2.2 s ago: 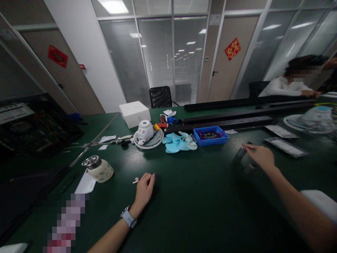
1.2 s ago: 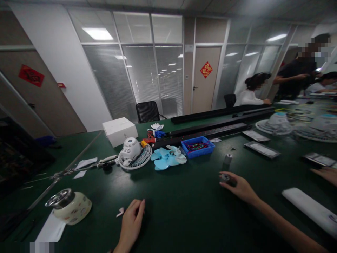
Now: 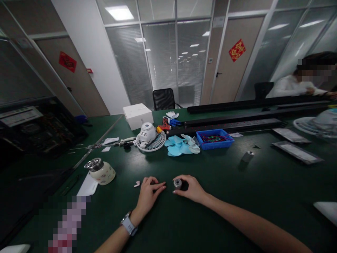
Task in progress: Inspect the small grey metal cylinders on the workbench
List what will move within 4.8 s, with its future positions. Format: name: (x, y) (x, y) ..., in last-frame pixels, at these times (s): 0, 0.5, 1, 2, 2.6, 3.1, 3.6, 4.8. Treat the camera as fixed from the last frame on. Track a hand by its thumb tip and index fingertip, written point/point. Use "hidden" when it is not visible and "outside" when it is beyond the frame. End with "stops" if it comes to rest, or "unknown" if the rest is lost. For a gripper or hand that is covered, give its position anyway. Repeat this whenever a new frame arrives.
small grey metal cylinder: (177, 185) (238, 171) (262, 170) stops
small grey metal cylinder: (247, 157) (247, 157) (247, 157) (247, 157) (247, 157) (247, 157) (248, 153) (188, 177)
tiny dark screw: hidden (164, 185) (164, 185) (263, 164) hidden hidden hidden hidden
left hand: (164, 187)/(166, 182) (157, 182)/(161, 179) (151, 188)/(153, 192) (152, 188)/(155, 194) (153, 188)/(155, 194) (153, 189)/(155, 194) (154, 188)/(156, 193) (187, 179)/(189, 177)
right hand: (174, 193)/(173, 181) (234, 174)/(234, 167) (202, 175)/(200, 168) (266, 166)/(266, 165) (266, 165)/(268, 167) (260, 157)/(268, 153) (247, 157)/(244, 152) (186, 188)/(180, 171)

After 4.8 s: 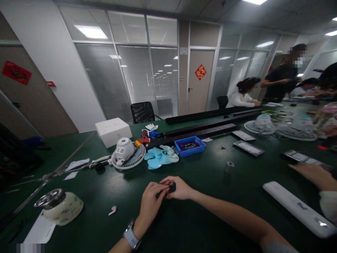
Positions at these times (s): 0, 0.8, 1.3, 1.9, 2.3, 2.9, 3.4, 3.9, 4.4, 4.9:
small grey metal cylinder: (229, 167) (229, 167) (229, 167) (229, 167) (229, 167) hidden hidden (229, 167) (173, 191) (163, 197)
small grey metal cylinder: (168, 188) (167, 190) (191, 169) (214, 156) stops
tiny dark screw: hidden hidden (148, 202) (148, 202) (148, 200) (218, 151) hidden hidden hidden hidden
left hand: (168, 191)/(170, 188) (150, 203)/(149, 194) (144, 197)/(142, 195) (140, 195)/(131, 202) (138, 194)/(131, 202) (140, 195)/(130, 205) (140, 195)/(132, 204) (141, 196)/(132, 205) (153, 204)/(151, 196) (163, 197)/(164, 192)
right hand: (167, 200)/(160, 184) (167, 199)/(162, 187) (190, 173)/(187, 169) (170, 187)/(167, 179) (150, 201)/(149, 197) (218, 151)/(219, 151) (216, 151)/(217, 151) (226, 171)/(224, 162) (172, 203)/(169, 189) (159, 212)/(161, 197)

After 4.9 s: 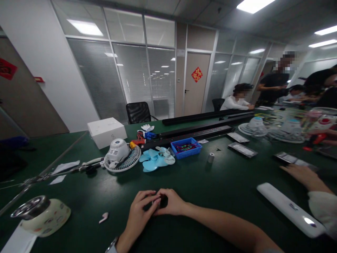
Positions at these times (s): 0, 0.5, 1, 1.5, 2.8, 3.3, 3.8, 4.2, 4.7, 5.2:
small grey metal cylinder: (158, 202) (155, 203) (156, 202) (198, 174) (218, 168) stops
small grey metal cylinder: (211, 158) (211, 158) (211, 158) (211, 158) (211, 158) (211, 158) (211, 158) (211, 158) (210, 156) (198, 159)
tiny dark screw: hidden (146, 198) (144, 202) (142, 206) hidden (214, 160) hidden hidden hidden hidden
left hand: (158, 202)/(160, 196) (146, 202)/(146, 198) (146, 207)/(145, 199) (136, 200)/(136, 211) (136, 200)/(135, 212) (137, 200)/(135, 211) stops
right hand: (154, 218)/(156, 202) (154, 219)/(154, 201) (154, 220)/(154, 202) (195, 177)/(196, 171) (185, 177)/(179, 175) (218, 163)/(213, 161) (220, 162)/(218, 161) (220, 162)/(219, 161) (207, 159)/(206, 151) (197, 163)/(194, 156)

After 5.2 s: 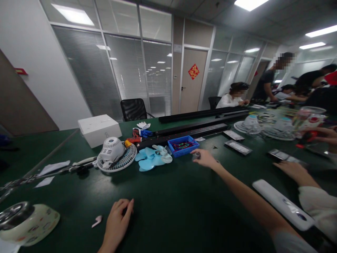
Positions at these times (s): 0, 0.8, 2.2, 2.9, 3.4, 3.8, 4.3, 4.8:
small grey metal cylinder: (195, 157) (156, 193) (156, 196) (191, 168) (207, 156) stops
tiny dark screw: hidden hidden hidden (140, 204) (138, 203) (177, 173) (209, 149) hidden
left hand: (135, 202)/(133, 213) (153, 196)/(154, 192) (141, 204)/(140, 196) (137, 199)/(135, 202) (127, 195)/(132, 202) (129, 195)/(133, 200) (128, 196)/(132, 197) (131, 196)/(134, 199)
right hand: (194, 161)/(191, 154) (155, 207)/(151, 191) (154, 206)/(153, 193) (196, 156)/(195, 149) (139, 205)/(139, 201) (202, 149)/(202, 149) (209, 150)/(210, 150) (208, 150)/(209, 150)

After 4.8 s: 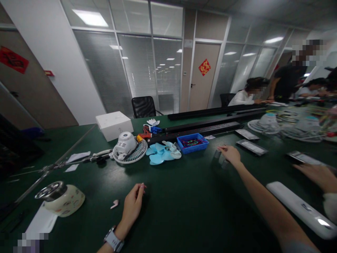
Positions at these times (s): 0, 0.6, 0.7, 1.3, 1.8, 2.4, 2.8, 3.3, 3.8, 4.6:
small grey metal cylinder: (225, 163) (225, 163) (225, 163) (226, 164) (174, 188) (171, 192) (172, 191) (172, 191) (170, 190) (224, 165)
tiny dark screw: hidden hidden hidden hidden hidden hidden hidden hidden (161, 188) (154, 193)
left hand: (144, 186)/(146, 189) (145, 186)/(146, 189) (145, 186)/(146, 189) (145, 186)/(147, 190) (153, 192)/(154, 188) (169, 190)/(171, 185) (170, 190)/(172, 187) (170, 189)/(172, 188) (159, 189)/(161, 187) (144, 187)/(147, 182)
right hand: (218, 148)/(219, 148) (218, 149)/(220, 150) (219, 148)/(221, 150) (222, 169)/(222, 158) (172, 196)/(171, 184) (168, 198)/(168, 189) (169, 198)/(168, 191) (169, 199)/(168, 190) (168, 200)/(166, 188) (218, 166)/(224, 156)

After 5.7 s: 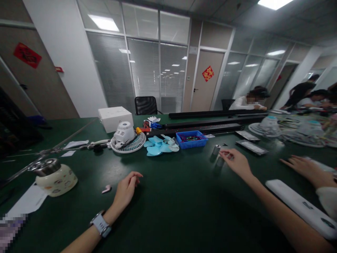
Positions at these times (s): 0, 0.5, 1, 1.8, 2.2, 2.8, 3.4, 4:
small grey metal cylinder: (216, 150) (216, 150) (216, 150) (157, 185) (158, 184) (171, 181) (215, 167) (215, 167)
left hand: (136, 176)/(142, 178) (136, 177)/(141, 178) (136, 177)/(141, 178) (155, 187)/(156, 179) (154, 177)/(156, 175) (140, 178)/(143, 174) (127, 180)/(132, 181) (127, 181)/(132, 185)
right hand: (221, 154)/(220, 153) (225, 156)/(224, 156) (216, 149)/(219, 144) (157, 192)/(153, 181) (156, 192)/(154, 181) (171, 188)/(168, 177) (211, 174)/(214, 159) (153, 186)/(151, 183)

